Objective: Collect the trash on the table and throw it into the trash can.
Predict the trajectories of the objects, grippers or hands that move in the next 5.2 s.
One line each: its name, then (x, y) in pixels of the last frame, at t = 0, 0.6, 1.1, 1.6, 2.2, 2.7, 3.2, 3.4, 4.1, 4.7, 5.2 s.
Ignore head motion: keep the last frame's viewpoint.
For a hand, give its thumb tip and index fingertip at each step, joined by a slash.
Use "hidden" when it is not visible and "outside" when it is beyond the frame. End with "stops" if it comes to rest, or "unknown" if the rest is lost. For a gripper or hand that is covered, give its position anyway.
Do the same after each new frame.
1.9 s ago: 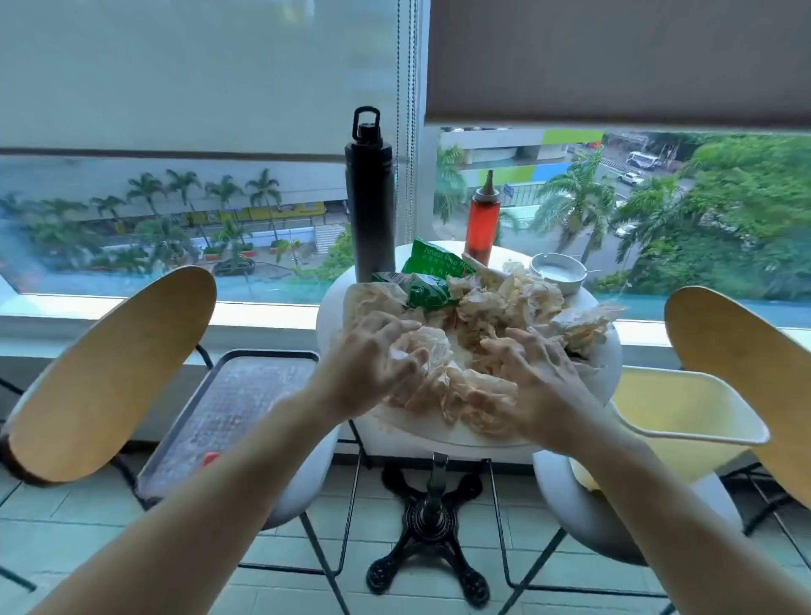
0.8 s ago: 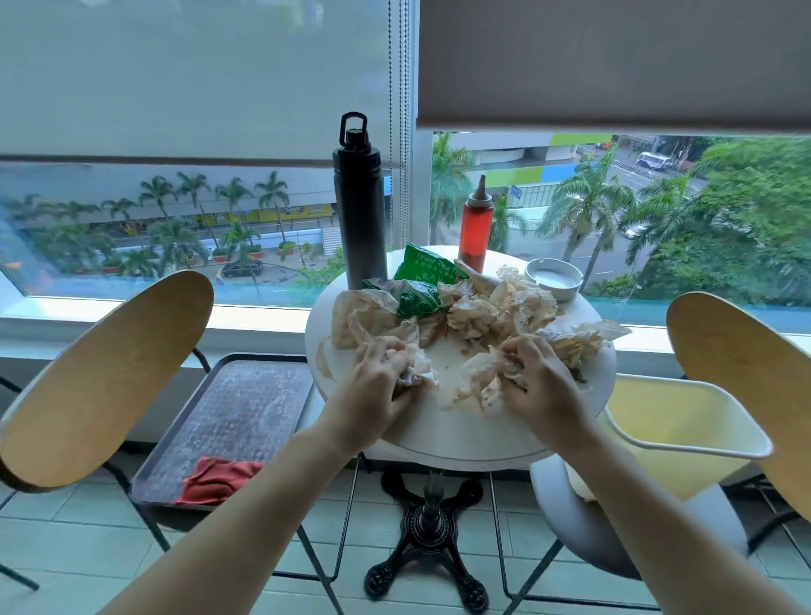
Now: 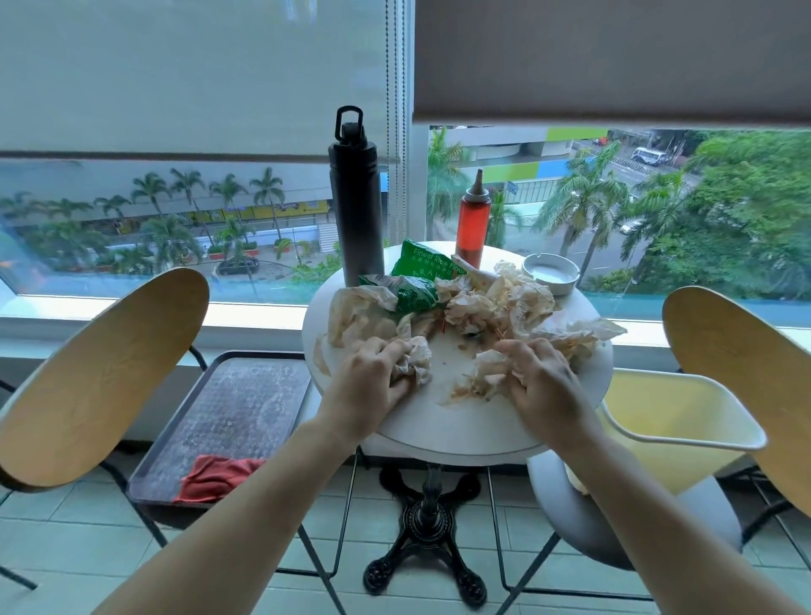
crumpled white tissue: (411, 358) (403, 359) (415, 349) (468, 339) (629, 329) (690, 352) (665, 378) (660, 388) hidden hidden hidden
crumpled stained tissue: (492, 370) (499, 362) (505, 347) (540, 345) (693, 320) (733, 341) (701, 376) (690, 393) (719, 425) hidden hidden
left hand: (405, 381)/(405, 345) (407, 379)/(393, 358) (416, 369)/(411, 336) (476, 357)/(465, 307) (642, 330)/(619, 338) (708, 355)/(681, 361) (678, 380)/(660, 383) (680, 397)/(654, 380) (712, 368)/(685, 365) (619, 339)/(606, 341) (451, 325)/(450, 324)
right hand: (503, 384)/(500, 346) (520, 377)/(519, 360) (516, 353)/(525, 343) (546, 343)/(547, 328) (696, 332)/(706, 341) (726, 354)/(745, 363) (698, 387)/(698, 387) (692, 409)/(687, 387) (715, 353)/(699, 358) (623, 325)/(613, 330) (519, 323)/(523, 295)

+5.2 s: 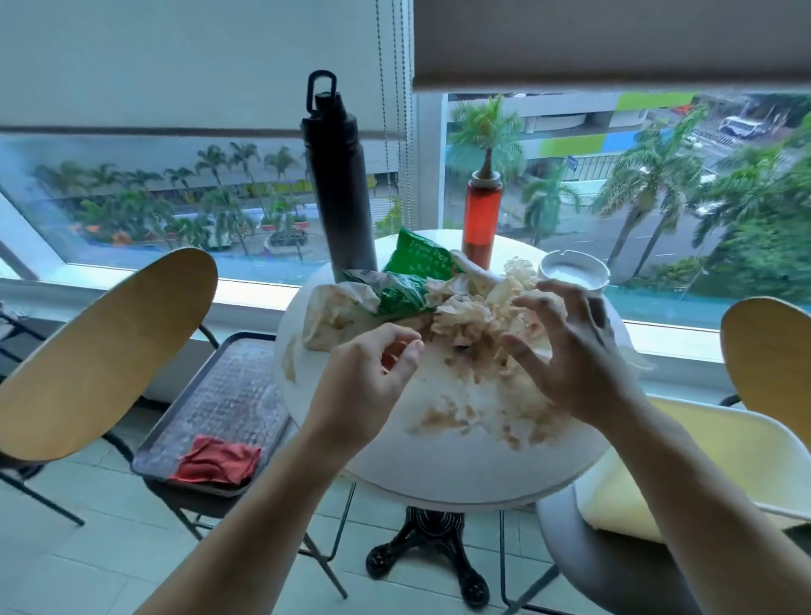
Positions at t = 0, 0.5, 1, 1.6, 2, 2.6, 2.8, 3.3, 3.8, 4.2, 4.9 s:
crumpled beige napkin: (337, 313) (338, 304) (349, 314) (348, 328) (382, 326) (408, 330) (407, 327) (378, 302) (395, 314) (450, 331) (687, 344)
large wad of stained napkins: (539, 336) (522, 333) (521, 336) (526, 341) (527, 335) (535, 329) (536, 325) (539, 322) (542, 330) (586, 349) (737, 375)
left hand: (417, 342)/(420, 339) (342, 328)/(338, 308) (358, 317)/(342, 308) (337, 321)/(336, 298) (373, 312)/(380, 319) (397, 337)/(388, 334) (398, 333)/(399, 311) (376, 305)/(369, 317) (396, 323)/(396, 294) (450, 336)/(456, 312) (740, 324)/(694, 365)
right hand: (508, 342)/(521, 305) (484, 347)/(510, 296) (482, 351)/(510, 329) (497, 348)/(529, 351) (497, 335)/(515, 337) (493, 320)/(527, 339) (493, 317)/(519, 333) (502, 279)/(516, 312) (536, 268)/(497, 301) (566, 303)/(553, 301) (763, 324)/(775, 357)

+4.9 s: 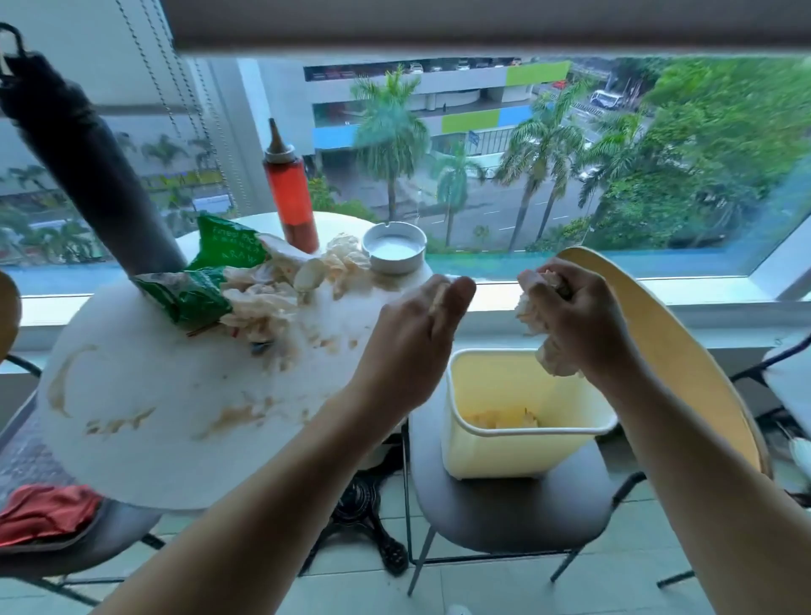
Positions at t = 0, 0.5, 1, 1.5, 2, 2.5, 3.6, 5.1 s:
crumpled beige napkin: (440, 302) (528, 323) (523, 372) (525, 415) hidden hidden hidden hidden
large wad of stained napkins: (542, 320) (554, 347) (520, 388) (514, 423) stops
green snack wrappers: (207, 273) (207, 273) (207, 273) (207, 273) (207, 273) (207, 273) (207, 273) (224, 282)
left hand: (464, 277)/(459, 321) (527, 323)/(538, 321) (519, 367)/(521, 373) (528, 370)/(518, 361) (534, 340)/(525, 332) (378, 322)/(381, 324) (168, 313)/(182, 309) (234, 296)/(216, 292)
right hand: (524, 273)/(533, 302) (565, 302)/(565, 323) (539, 355)/(541, 361) (538, 367)/(537, 366) (521, 324)/(523, 340) (427, 309)/(432, 325) (231, 306)/(252, 273) (262, 325)/(262, 296)

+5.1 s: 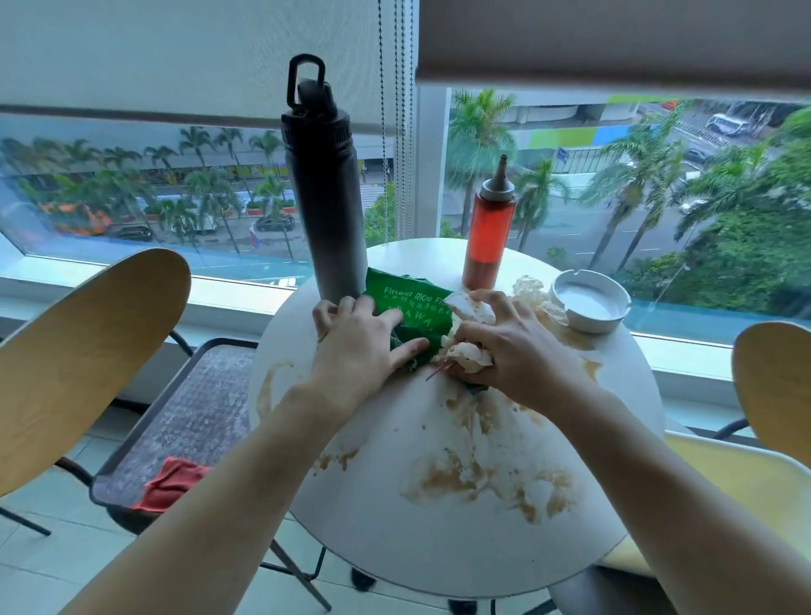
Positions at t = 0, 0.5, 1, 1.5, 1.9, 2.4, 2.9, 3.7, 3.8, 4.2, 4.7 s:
green snack wrappers: (408, 314) (406, 323) (401, 334) (400, 339) (406, 348) (490, 338) (675, 366) (778, 449) (755, 445) (732, 462) (741, 471)
bunch of tissues with paper cup: (469, 340) (481, 349) (485, 355) (494, 361) (522, 362) (617, 365) outside outside outside (797, 493) outside
left hand: (429, 336)/(398, 323) (415, 349)/(391, 348) (387, 347)/(375, 355) (392, 333)/(396, 328) (442, 345)/(402, 346) (514, 347)/(481, 334) (692, 364)/(658, 364) (803, 443)/(785, 446) (771, 438)/(756, 451) (745, 451)/(733, 441) (774, 468)/(731, 432)
right hand: (455, 372)/(453, 339) (470, 379)/(472, 345) (477, 392)/(472, 346) (478, 388)/(473, 342) (503, 377)/(510, 328) (584, 382)/(595, 344) (742, 400)/(757, 364) (802, 471)/(790, 421) (786, 479)/(779, 448) (734, 502)/(731, 470) (748, 484)/(738, 454)

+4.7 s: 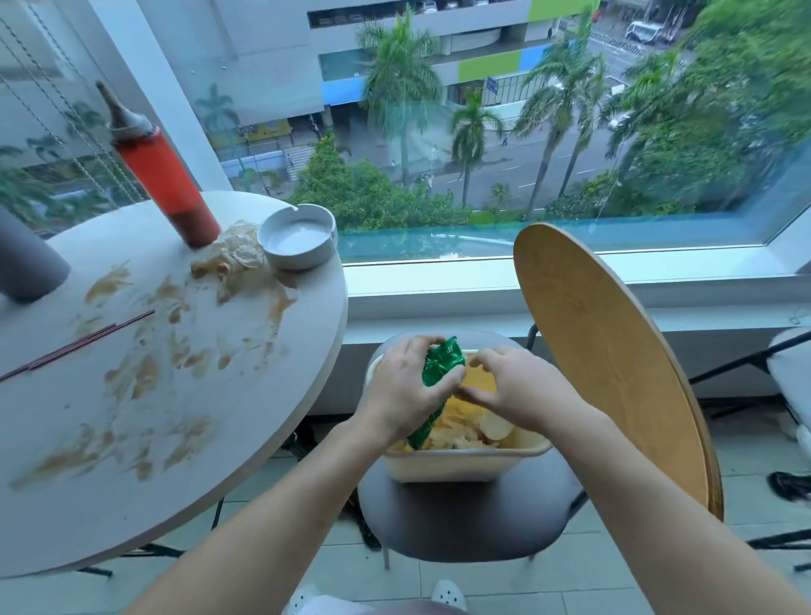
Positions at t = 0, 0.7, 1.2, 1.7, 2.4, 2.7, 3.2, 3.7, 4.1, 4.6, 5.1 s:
green snack wrappers: (438, 377) (424, 402) stops
thin red stirrer straws: (73, 345) (73, 345) (73, 345) (73, 345) (73, 345) (61, 339) (70, 340) (72, 345) (46, 336) (25, 306) (50, 305)
small sauce-soaked tissue: (231, 256) (231, 256) (231, 256) (231, 256) (207, 258) (213, 257) (204, 267) (198, 266) (191, 282) (168, 299) (162, 302)
left hand: (461, 368)/(446, 342) (405, 343)/(408, 343) (246, 319)/(256, 324) (85, 324)/(94, 325) (55, 335)/(59, 328) (61, 331)/(63, 333) (58, 339)/(67, 334) (60, 347)/(64, 337) (47, 342)/(42, 336) (32, 316)/(38, 296) (54, 319)/(78, 300)
right hand: (452, 386)/(469, 359) (427, 337)/(434, 336) (302, 313)/(323, 328) (181, 312)/(205, 324) (194, 279)/(200, 247) (210, 281)/(201, 245) (212, 275)/(206, 270) (211, 282)/(206, 280) (212, 281)/(198, 252) (184, 279)/(177, 282) (189, 291)/(197, 297)

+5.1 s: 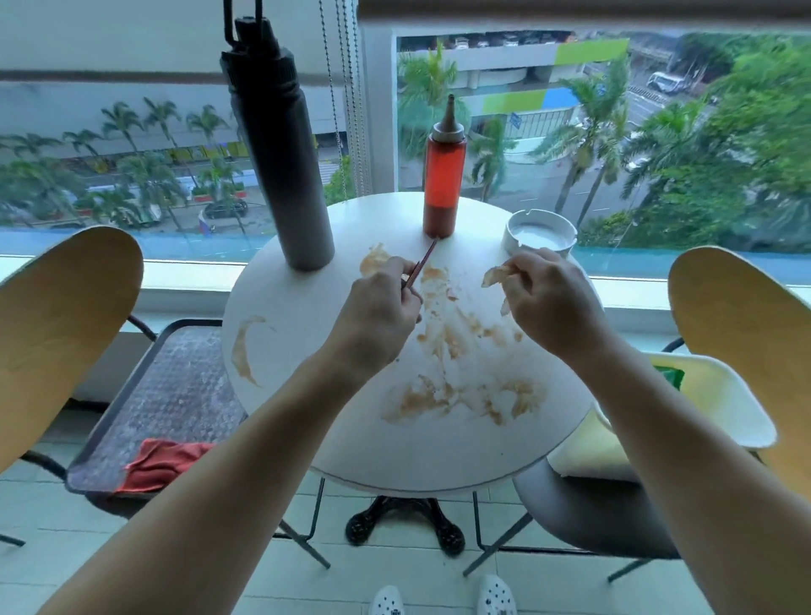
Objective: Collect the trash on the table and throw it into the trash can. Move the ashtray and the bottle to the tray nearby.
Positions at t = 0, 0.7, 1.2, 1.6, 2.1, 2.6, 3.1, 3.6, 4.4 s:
thin red stirrer straws: (416, 271) (498, 270) (612, 284) (624, 334) hidden hidden hidden hidden hidden
small sauce-soaked tissue: (499, 279) (598, 287) (695, 322) (761, 345) (759, 388) (757, 431) (757, 431) hidden hidden
left hand: (408, 285)/(417, 271) (514, 285)/(528, 275) (668, 297)/(660, 302) (668, 347)/(680, 355) (649, 381)/(653, 382) (678, 353)/(667, 351) (697, 316)/(685, 332) (585, 280)/(566, 300) (513, 222)/(511, 223)
right hand: (513, 273)/(507, 279) (594, 286)/(578, 294) (715, 305)/(700, 319) (737, 353)/(722, 338) (696, 396)/(684, 371) (692, 341)/(692, 346) (682, 300)/(703, 326) (614, 272)/(636, 299) (578, 229)/(584, 228)

